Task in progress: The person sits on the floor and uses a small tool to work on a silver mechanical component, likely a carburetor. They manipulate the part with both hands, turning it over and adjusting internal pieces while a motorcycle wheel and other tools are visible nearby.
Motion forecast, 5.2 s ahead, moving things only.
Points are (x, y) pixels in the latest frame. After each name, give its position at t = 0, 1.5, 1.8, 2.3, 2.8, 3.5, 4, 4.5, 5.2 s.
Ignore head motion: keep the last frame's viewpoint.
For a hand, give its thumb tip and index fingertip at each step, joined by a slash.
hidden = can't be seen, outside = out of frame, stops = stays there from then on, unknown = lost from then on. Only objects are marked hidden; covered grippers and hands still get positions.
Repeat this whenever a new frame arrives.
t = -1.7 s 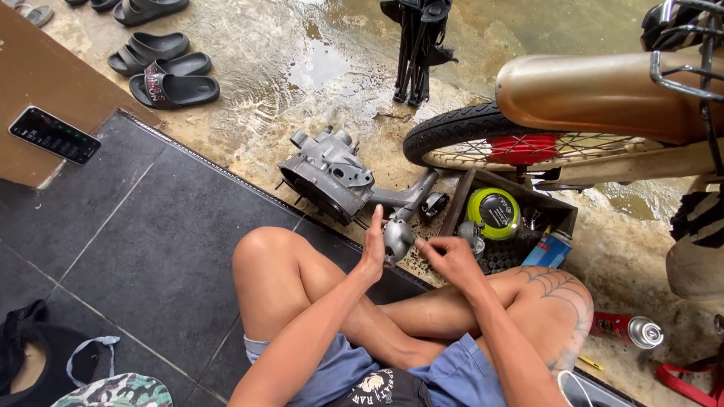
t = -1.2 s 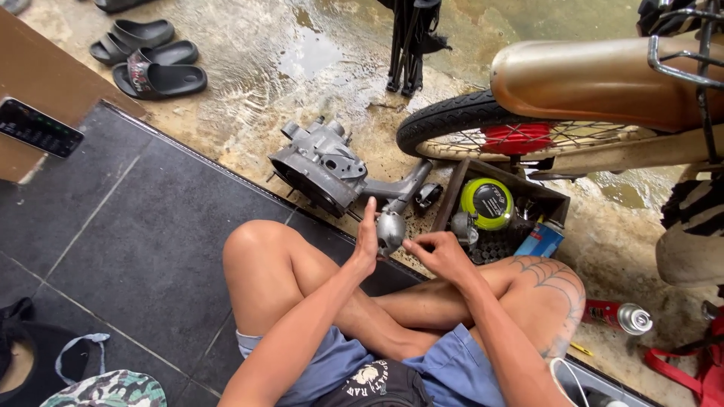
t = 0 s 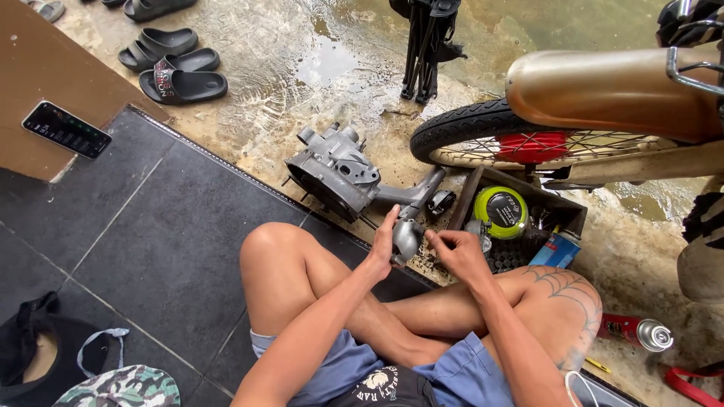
small rounded silver metal component: (406, 241) (403, 235) (401, 230) (399, 233) (401, 232) (415, 247) (416, 250) (420, 253) (415, 247)
small thin dark hand tool: (427, 234) (420, 248) (421, 248) (415, 260) (415, 259) (437, 237) stops
left hand: (395, 204)/(408, 226) (389, 214)/(399, 226) (386, 207)/(400, 222) (382, 207)/(399, 219) (382, 206)/(402, 217) (414, 217)/(426, 241) (415, 222)/(420, 248) (420, 227)/(423, 250) (412, 220)/(417, 242)
right hand: (427, 231)/(425, 251) (416, 243)/(432, 265) (416, 247)/(433, 264) (409, 257)/(433, 276) (409, 255)/(433, 274) (437, 234)/(438, 252) (443, 233)/(447, 255) (439, 232)/(446, 251) (438, 236)/(440, 259)

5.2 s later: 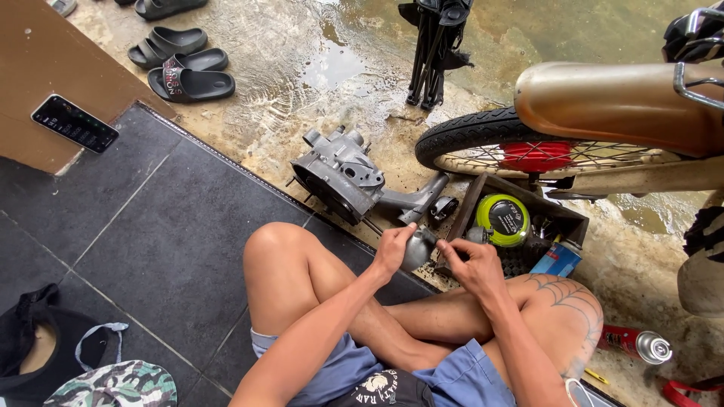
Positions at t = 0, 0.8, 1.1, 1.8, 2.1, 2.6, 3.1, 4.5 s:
small rounded silver metal component: (417, 249) (409, 240) (407, 239) (409, 243) (406, 244) (403, 242) (408, 242) (399, 239)
small thin dark hand tool: (439, 242) (429, 251) (433, 243) (419, 264) (418, 265) (419, 260) (425, 252) (418, 259)
left hand: (415, 222)/(419, 243) (401, 216)/(409, 233) (398, 215)/(405, 227) (409, 215)/(405, 229) (404, 215)/(401, 230) (395, 217)/(396, 232) (410, 216)/(411, 233) (394, 214)/(405, 230)
right hand: (441, 238)/(442, 260) (429, 248)/(435, 267) (433, 243)/(443, 260) (411, 260)/(427, 277) (411, 263)/(427, 275) (413, 258)/(430, 272) (420, 245)/(434, 266) (416, 255)/(432, 272)

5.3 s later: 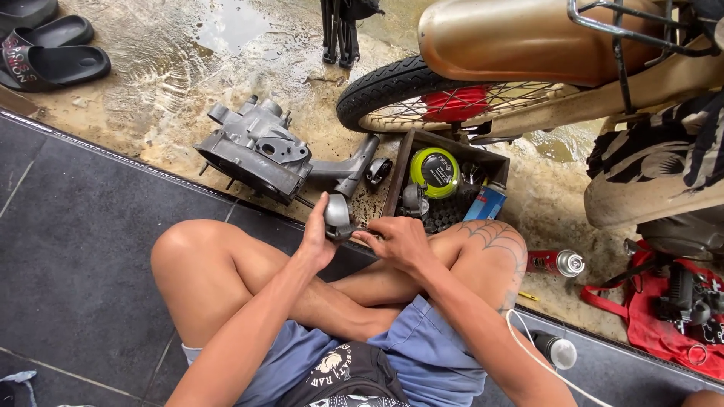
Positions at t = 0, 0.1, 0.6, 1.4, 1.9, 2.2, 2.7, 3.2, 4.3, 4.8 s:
small rounded silver metal component: (337, 216) (344, 220) (346, 219) (346, 221) (354, 226) (351, 224) (351, 224) (350, 222) (346, 219) (353, 225)
small thin dark hand tool: (361, 232) (355, 239) (359, 237) (361, 229) (368, 204) stops
left hand: (326, 192)/(342, 205) (334, 196)/(349, 210) (338, 191)/(343, 207) (339, 198)/(345, 209) (352, 202)/(358, 216) (348, 198)/(354, 215) (349, 199)/(350, 215) (345, 197)/(350, 214) (341, 196)/(346, 209) (351, 203)/(355, 217)
right hand: (357, 231)/(377, 240) (349, 241)/(369, 245) (349, 233)/(371, 249) (356, 225)/(376, 245) (370, 199)/(384, 226) stops

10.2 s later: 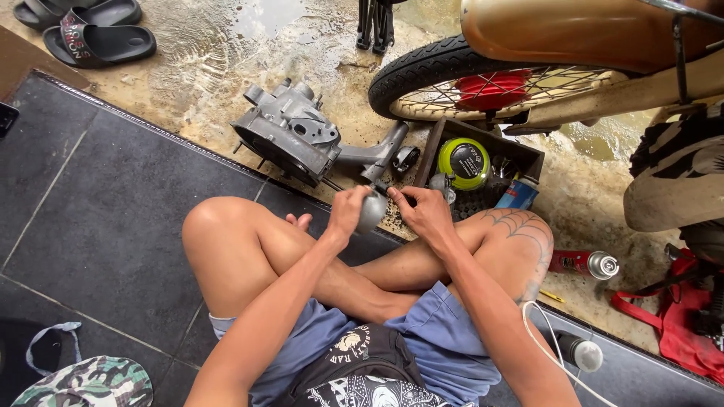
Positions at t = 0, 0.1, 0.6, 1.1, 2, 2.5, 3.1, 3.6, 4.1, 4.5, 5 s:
small rounded silver metal component: (372, 210) (377, 213) (366, 202) (362, 201) (366, 206) (361, 204) (359, 203) (366, 198) (366, 205) (368, 205) (372, 200)
small thin dark hand tool: (389, 190) (390, 192) (387, 190) (390, 191) (386, 197) (377, 211) (383, 197) (384, 195) (387, 190) (381, 207) (389, 192)
left hand: (373, 187)/(377, 201) (376, 192)/(378, 207) (358, 179)/(365, 194) (351, 178)/(361, 191) (363, 181)/(368, 200) (355, 179)/(363, 196) (358, 175)/(356, 189) (356, 174)/(372, 190) (362, 175)/(365, 191) (364, 175)/(373, 197) (385, 217)/(365, 192)
right hand: (392, 185)/(397, 211) (390, 185)/(397, 211) (387, 187)/(396, 207) (393, 186)/(399, 207) (386, 190)/(403, 219) (373, 208)/(398, 226) (379, 195)/(399, 218) (385, 193)/(405, 216) (390, 188)/(395, 211) (379, 206)/(387, 225) (393, 187)/(403, 215)

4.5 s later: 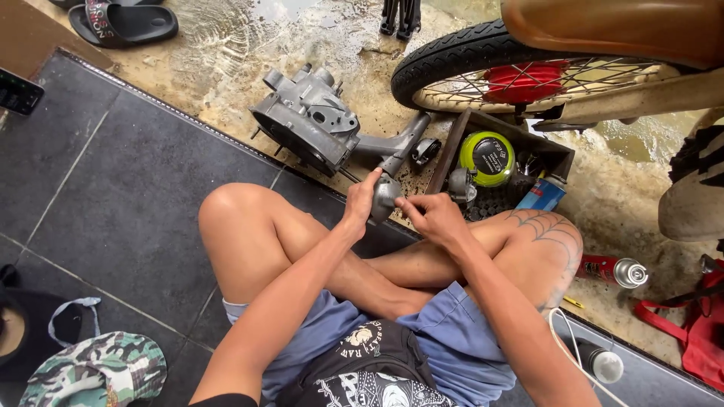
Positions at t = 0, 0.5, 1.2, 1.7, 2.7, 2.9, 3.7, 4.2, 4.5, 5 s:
small thin dark hand tool: (399, 201) (408, 185) (409, 184) (410, 187) (409, 185) (407, 184) (407, 186) (407, 188) (413, 181) (400, 194)
left hand: (384, 167)/(392, 190) (403, 211)/(383, 184) (400, 210)/(382, 185) (404, 215)/(383, 192) (408, 212)/(386, 188) (410, 212)/(387, 188) (411, 211)/(387, 186) (405, 211)/(387, 187) (408, 206)/(388, 186) (384, 154)/(391, 176)
right hand: (398, 200)/(405, 220) (413, 181)/(422, 210) (411, 184)/(430, 210) (415, 183)/(419, 205) (411, 183)/(421, 210) (410, 185)/(415, 206) (411, 183)/(415, 206) (412, 187)/(418, 213) (418, 179)/(420, 203) (407, 189)/(416, 217)

